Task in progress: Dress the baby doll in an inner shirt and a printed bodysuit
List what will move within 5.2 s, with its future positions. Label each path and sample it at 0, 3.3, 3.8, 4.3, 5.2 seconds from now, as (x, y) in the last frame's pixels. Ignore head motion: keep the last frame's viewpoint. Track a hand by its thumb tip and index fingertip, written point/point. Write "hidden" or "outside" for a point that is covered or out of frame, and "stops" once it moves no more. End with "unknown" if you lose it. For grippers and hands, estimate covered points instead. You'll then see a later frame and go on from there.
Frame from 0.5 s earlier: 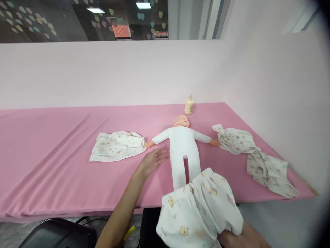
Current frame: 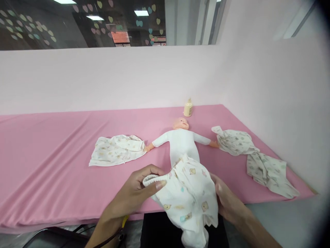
white garment with yellow animal print: (187, 196) (113, 171) stops
white printed button-up baby shirt: (235, 141) (233, 140) (248, 125) (211, 147) (182, 137)
right hand: (209, 188)/(190, 177) (243, 149)/(237, 146) (258, 104)/(250, 105) (222, 107)/(218, 105) (229, 158)/(225, 161)

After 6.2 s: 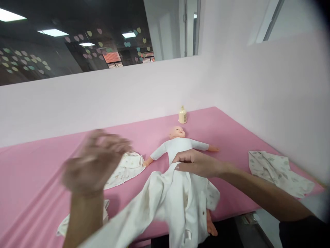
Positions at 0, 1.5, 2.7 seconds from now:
white printed button-up baby shirt: (173, 203) (153, 217) (155, 197)
left hand: (74, 163)/(106, 136) (112, 185)/(116, 176) (155, 161)/(158, 162)
right hand: (177, 168)/(177, 173) (186, 170)/(191, 170) (197, 148)/(196, 151)

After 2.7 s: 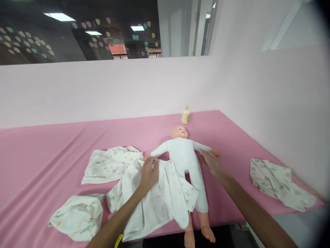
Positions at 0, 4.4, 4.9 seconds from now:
white printed button-up baby shirt: (154, 196) (171, 181) (171, 181)
baby doll with white body: (185, 161) (200, 167) (194, 167)
left hand: (156, 160)/(159, 161) (179, 147)/(186, 147) (175, 149)/(174, 146)

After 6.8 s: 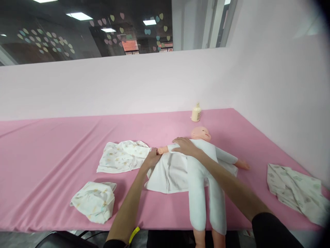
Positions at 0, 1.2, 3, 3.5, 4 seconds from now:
white printed button-up baby shirt: hidden (180, 161) (220, 159) (223, 163) (224, 161)
right hand: (172, 150)/(172, 143) (188, 140)/(184, 142) (267, 147)/(264, 148) (218, 150)/(218, 148) (223, 144)/(224, 144)

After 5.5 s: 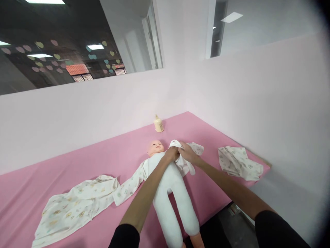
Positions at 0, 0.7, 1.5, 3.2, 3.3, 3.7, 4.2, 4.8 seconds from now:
white printed button-up baby shirt: (181, 160) (176, 162) (172, 170) (170, 176) stops

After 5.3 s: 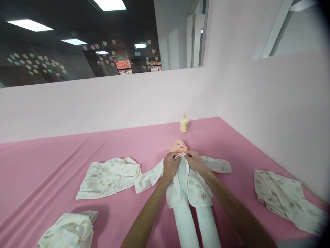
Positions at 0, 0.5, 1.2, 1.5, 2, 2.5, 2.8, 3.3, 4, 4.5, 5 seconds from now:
white printed button-up baby shirt: (190, 180) (190, 182) (186, 184) (186, 183) (184, 182) (184, 182) (183, 183) (183, 182) (184, 178) stops
left hand: (179, 156)/(180, 156) (178, 156)/(180, 156) (179, 157)/(182, 157) (179, 156)/(181, 156) (177, 155)/(176, 154) (178, 155)/(176, 153) (178, 155)/(177, 154) (178, 155)/(176, 152) (177, 166)/(175, 166) (173, 165)/(175, 168) (180, 164)/(181, 169)
right hand: (186, 156)/(185, 160) (185, 156)/(181, 157) (182, 156)/(178, 159) (182, 160)/(178, 155) (183, 163)/(176, 158) (183, 163)/(179, 157) (182, 164)/(178, 160) (180, 165)/(178, 158) (192, 168)/(189, 170) (190, 167)/(193, 172) (190, 166)/(193, 172)

